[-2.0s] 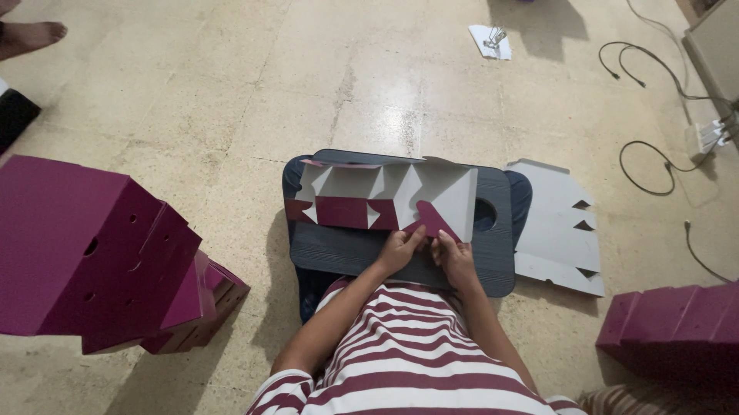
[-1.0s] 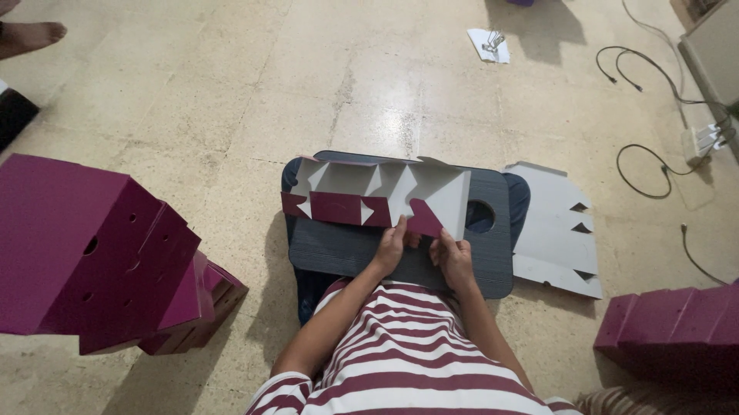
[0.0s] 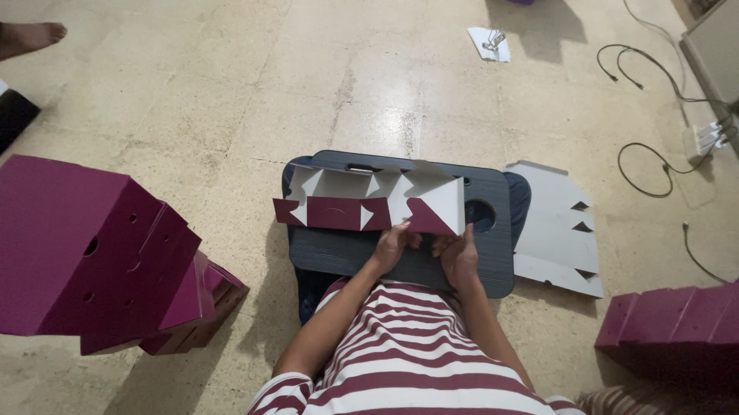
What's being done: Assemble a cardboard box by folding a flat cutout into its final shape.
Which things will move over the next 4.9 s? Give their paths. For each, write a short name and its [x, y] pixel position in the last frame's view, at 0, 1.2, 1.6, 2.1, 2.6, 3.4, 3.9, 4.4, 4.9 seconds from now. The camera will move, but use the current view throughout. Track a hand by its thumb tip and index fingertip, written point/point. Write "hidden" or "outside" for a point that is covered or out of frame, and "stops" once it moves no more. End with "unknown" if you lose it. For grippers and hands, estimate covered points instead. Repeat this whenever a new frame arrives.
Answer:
magenta and white cardboard box cutout: [376, 198] [371, 209] [370, 209] [404, 180] [409, 181] [427, 188] [427, 188] [424, 186] [422, 184]
left hand: [407, 221]/[421, 234] [417, 251]/[419, 239] [419, 279]/[427, 237] [432, 246]/[432, 242] [422, 238]/[418, 249] [418, 230]/[418, 245] [420, 228]/[419, 246] [414, 225]/[415, 240] [410, 223]/[410, 237]
right hand: [467, 226]/[442, 228] [445, 232]/[435, 240] [446, 234]/[430, 243] [430, 236]/[430, 257] [438, 230]/[437, 246] [435, 233]/[431, 251] [444, 228]/[437, 245] [448, 225]/[438, 238] [453, 225]/[441, 232]

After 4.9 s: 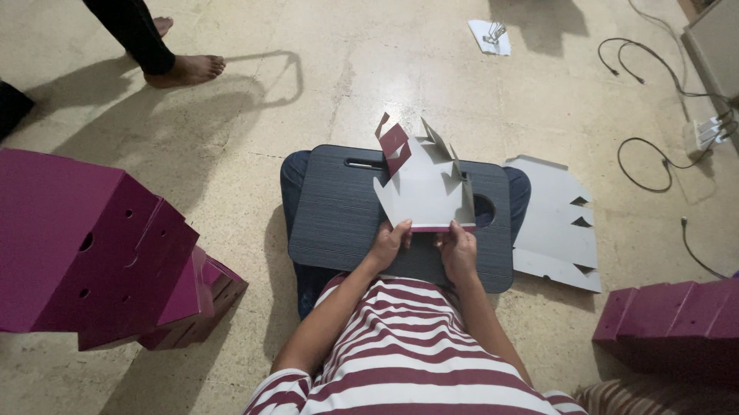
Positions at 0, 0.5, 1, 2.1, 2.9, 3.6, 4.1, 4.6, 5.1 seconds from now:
magenta and white cardboard box cutout: [423, 180] [423, 180] [422, 180] [410, 181] [411, 180] [413, 182] [418, 175] [414, 185] [438, 148]
left hand: [411, 218]/[410, 233] [412, 219]/[411, 235] [412, 218]/[410, 233] [439, 257]/[432, 274] [472, 396]/[528, 393] [454, 382]/[527, 389] [434, 269]/[463, 251] [392, 197]/[396, 186] [417, 152]/[422, 148]
right hand: [454, 221]/[442, 228] [466, 218]/[449, 220] [470, 216]/[452, 214] [477, 206]/[472, 206] [499, 194]/[502, 199] [486, 198]/[498, 197] [500, 186]/[507, 180] [532, 220]/[527, 215] [432, 274]/[423, 274]

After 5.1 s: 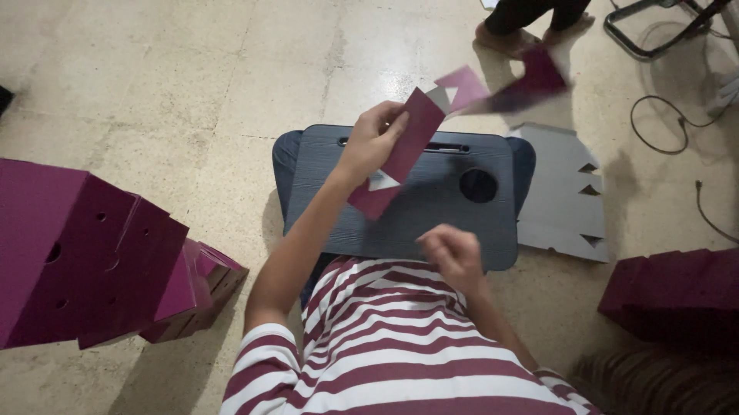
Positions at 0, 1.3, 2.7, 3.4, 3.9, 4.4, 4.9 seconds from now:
magenta and white cardboard box cutout: [433, 110] [401, 176] [398, 181] [387, 183] [381, 188] [386, 184] [385, 183]
left hand: [411, 116]/[416, 111] [424, 193]/[393, 170] [396, 176]/[391, 163] [409, 231]/[410, 220] [405, 226]/[410, 224] [393, 214]/[398, 210] [403, 196]/[409, 194]
right hand: [430, 243]/[422, 244] [475, 208]/[467, 219] [465, 225]/[485, 203] [459, 197]/[464, 194] [433, 220]/[430, 209] [478, 201]/[475, 205] [440, 196]/[443, 184]

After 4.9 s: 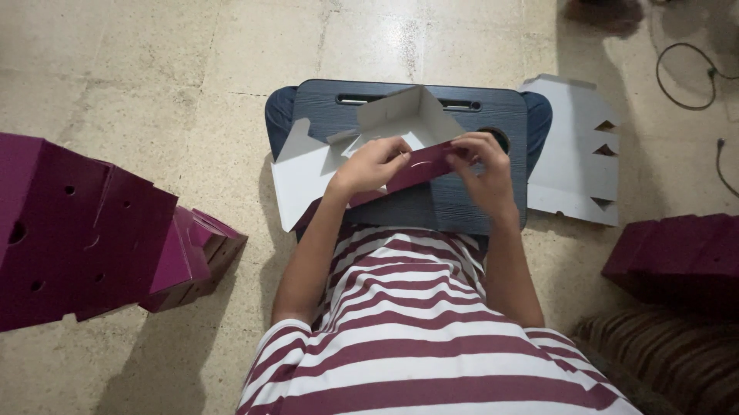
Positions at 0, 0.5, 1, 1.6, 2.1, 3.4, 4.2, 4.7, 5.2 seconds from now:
magenta and white cardboard box cutout: [387, 141] [391, 143] [392, 143] [375, 146] [376, 156] [362, 164] [351, 146] [391, 94] [485, 136]
left hand: [407, 155]/[413, 153] [410, 152]/[421, 147] [414, 157]/[427, 151] [422, 172]/[425, 167] [430, 184]/[429, 183] [429, 189]/[426, 186] [467, 285]/[463, 268] [450, 221]/[444, 186] [382, 170]/[389, 138]
right hand: [448, 155]/[451, 141] [452, 145]/[459, 131] [444, 154]/[446, 139] [438, 169]/[438, 157] [440, 178]/[437, 167] [402, 121]/[370, 92] [345, 183]/[342, 180] [476, 55]/[467, 52] [533, 166]/[556, 126]

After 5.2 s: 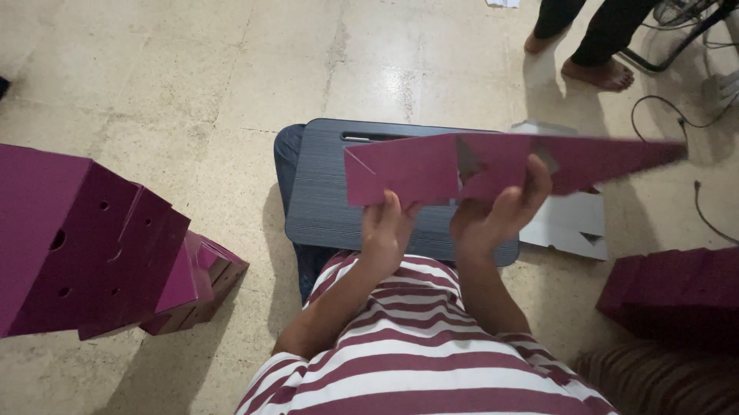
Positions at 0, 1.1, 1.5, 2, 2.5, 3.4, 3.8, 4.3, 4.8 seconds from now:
magenta and white cardboard box cutout: [479, 167] [479, 200] [464, 185] [445, 183] [435, 180] [439, 185] [434, 175] [475, 157] [478, 160]
left hand: [387, 197]/[393, 168] [412, 182]/[419, 193] [415, 184]/[418, 163] [426, 193]/[421, 165] [421, 189]/[419, 165] [410, 184]/[424, 181] [409, 184]/[422, 183] [382, 231]/[365, 204] [432, 224]/[374, 172]
right hand: [521, 193]/[539, 159] [509, 202]/[494, 193] [522, 201]/[515, 208] [475, 201]/[461, 218] [447, 191]/[440, 205] [437, 193]/[436, 188] [429, 186]/[423, 192] [494, 147]/[485, 162] [513, 140]/[489, 158]

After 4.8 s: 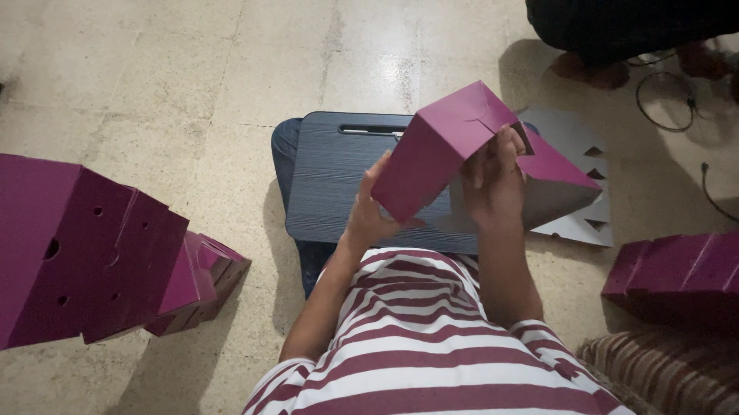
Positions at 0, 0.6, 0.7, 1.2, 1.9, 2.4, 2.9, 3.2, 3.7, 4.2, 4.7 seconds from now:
magenta and white cardboard box cutout: [473, 150] [461, 140] [454, 135] [425, 113] [436, 115] [439, 117] [421, 117] [412, 119] [426, 138] [420, 163] [413, 182]
left hand: [429, 217]/[367, 166] [418, 200]/[363, 162] [412, 191]/[353, 154] [385, 173]/[330, 150] [371, 164]/[339, 148] [394, 171]/[350, 158] [393, 168]/[350, 162] [394, 166]/[351, 162] [350, 171]/[342, 166] [361, 174]/[366, 180] [367, 183]/[363, 177]
right hand: [508, 128]/[484, 148] [486, 132]/[460, 124] [462, 152]/[448, 131] [429, 200]/[427, 172] [452, 198]/[444, 201] [426, 175]/[434, 165] [408, 186]/[403, 171] [398, 194]/[394, 176] [432, 182]/[435, 164] [457, 180]/[457, 171] [456, 180]/[460, 172]

